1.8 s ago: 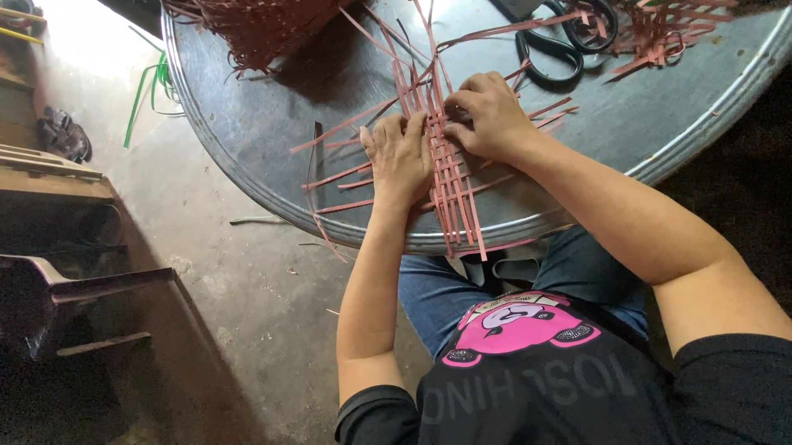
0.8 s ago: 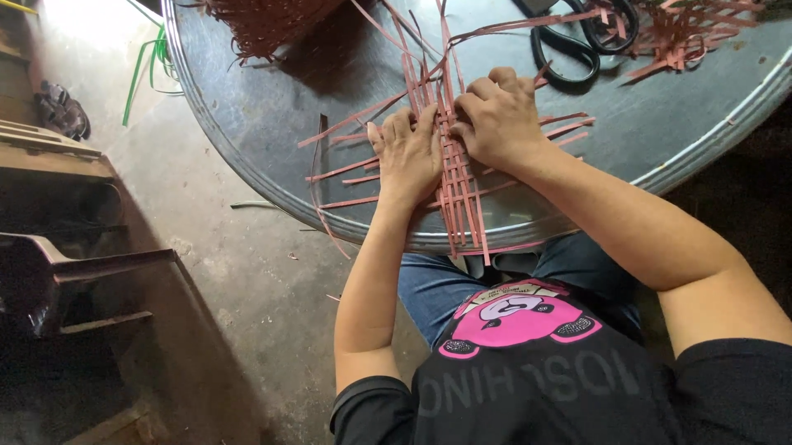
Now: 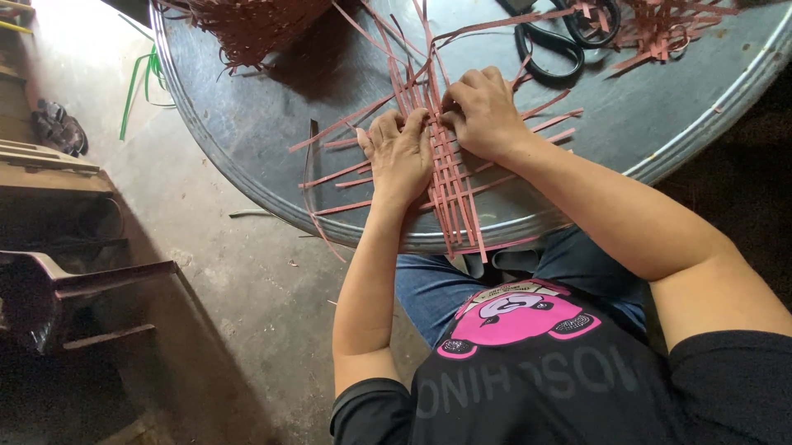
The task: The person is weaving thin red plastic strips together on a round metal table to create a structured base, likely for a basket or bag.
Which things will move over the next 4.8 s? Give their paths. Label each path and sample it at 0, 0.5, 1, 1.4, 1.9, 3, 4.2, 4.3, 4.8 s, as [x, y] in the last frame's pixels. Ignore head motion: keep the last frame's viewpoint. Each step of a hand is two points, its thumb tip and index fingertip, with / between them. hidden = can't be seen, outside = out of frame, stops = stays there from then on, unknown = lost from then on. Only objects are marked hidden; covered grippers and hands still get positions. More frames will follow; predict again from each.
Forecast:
left hand: [425, 135]/[426, 115] [425, 136]/[426, 118] [428, 133]/[423, 112] [428, 133]/[427, 116] [412, 151]/[414, 140] [408, 158]/[412, 146] [404, 148]/[409, 140] [404, 145]/[408, 142] [418, 141]/[420, 135]
right hand: [442, 115]/[448, 107] [443, 114]/[447, 108] [450, 106]/[446, 101] [451, 108]/[445, 107] [453, 122]/[450, 117] [461, 129]/[461, 121] [464, 121]/[462, 118] [465, 121]/[461, 118] [460, 123]/[455, 113]

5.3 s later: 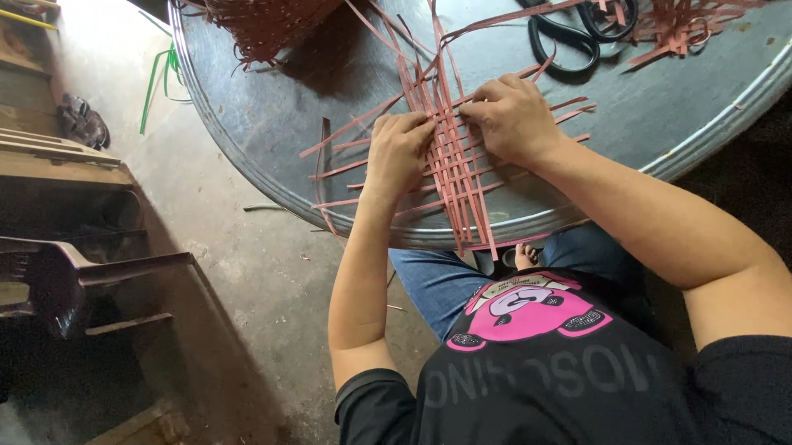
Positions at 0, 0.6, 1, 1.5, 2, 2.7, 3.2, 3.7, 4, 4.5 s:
left hand: [433, 135]/[436, 122] [431, 135]/[434, 130] [430, 135]/[434, 127] [426, 157]/[434, 150] [419, 153]/[428, 136] [421, 150]/[429, 146] [432, 152]/[435, 141] [445, 149]/[442, 129] [450, 152]/[449, 125] [451, 152]/[451, 125]
right hand: [469, 118]/[461, 109] [471, 114]/[462, 114] [462, 117]/[460, 111] [460, 137]/[451, 126] [460, 135]/[450, 132] [457, 132]/[449, 130] [457, 122]/[453, 120] [466, 123]/[467, 117] [471, 127]/[465, 117] [467, 131]/[462, 121]

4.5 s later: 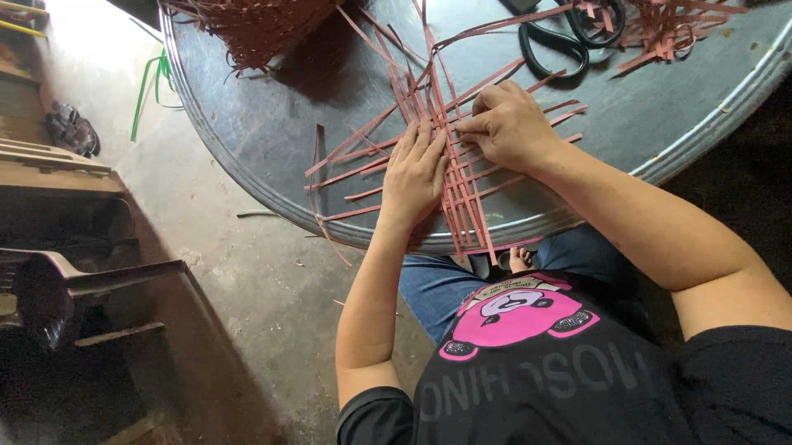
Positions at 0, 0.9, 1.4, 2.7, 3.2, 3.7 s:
left hand: [446, 158]/[445, 131] [448, 158]/[449, 136] [447, 158]/[448, 136] [442, 167]/[460, 134] [443, 162]/[456, 131] [401, 147]/[406, 136]
right hand: [461, 137]/[456, 127] [465, 134]/[463, 114] [466, 139]/[458, 125] [469, 165]/[462, 133] [469, 175]/[464, 139] [463, 156]/[464, 135]

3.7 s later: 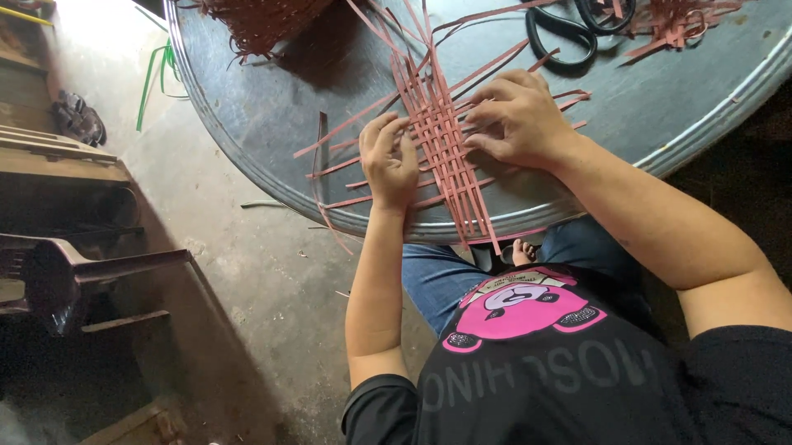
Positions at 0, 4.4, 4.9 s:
loose dark red plastic strip: [314, 185] [277, 261] [353, 213]
left hand: [403, 133]/[408, 123] [306, 279]/[305, 276] [341, 230]/[343, 227]
right hand: [467, 144]/[468, 122] outside/[595, 17] [394, 174]/[375, 162]

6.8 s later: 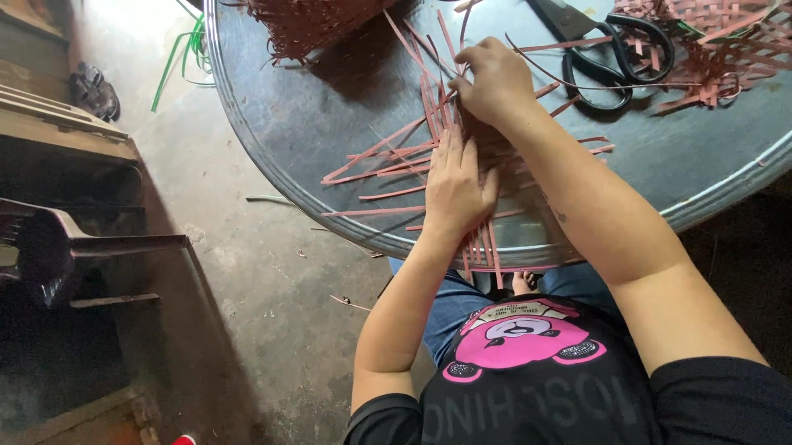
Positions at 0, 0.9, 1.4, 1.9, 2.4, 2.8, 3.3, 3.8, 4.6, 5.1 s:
left hand: [492, 170]/[471, 137] [494, 164]/[475, 136] [445, 154]/[449, 129] [462, 213]/[459, 198] [462, 198]/[452, 182] [462, 197]/[456, 189] [463, 196]/[457, 191] [461, 195]/[449, 176] [462, 194]/[450, 179] [463, 192]/[451, 183]
right hand: [452, 75]/[459, 59] [532, 86]/[535, 64] [476, 215]/[477, 194] [471, 224]/[479, 192] [473, 202]/[481, 174] [468, 194]/[485, 180] [468, 189]/[485, 179] [470, 191]/[480, 165] [469, 181]/[481, 173] [468, 176]/[478, 170]

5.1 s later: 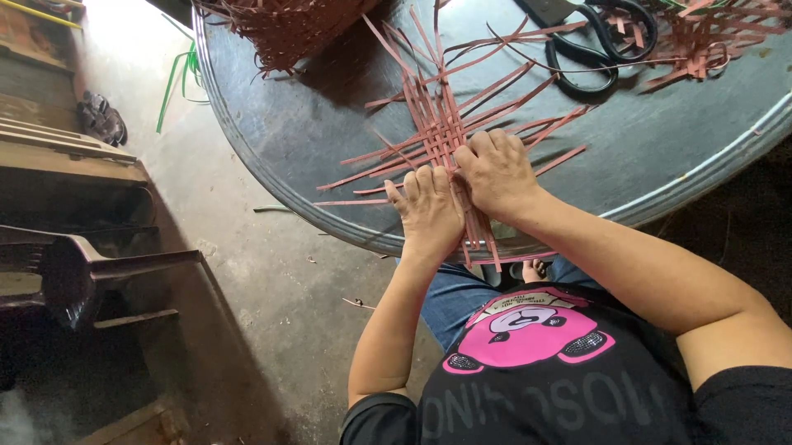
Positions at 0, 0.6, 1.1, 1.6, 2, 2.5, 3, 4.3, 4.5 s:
left hand: [453, 187]/[441, 178] [453, 191]/[438, 169] [439, 174]/[425, 154] [440, 173]/[426, 158] [440, 172]/[427, 163] [442, 173]/[428, 171] [438, 172]/[425, 167] [443, 169]/[430, 145] [446, 169]/[430, 150]
right hand: [457, 171]/[468, 164] [455, 175]/[464, 144] [451, 174]/[454, 148] [447, 170]/[457, 153] [447, 172]/[459, 157] [447, 172]/[459, 159] [468, 147]/[468, 139] [442, 162]/[451, 144] [442, 165]/[453, 144]

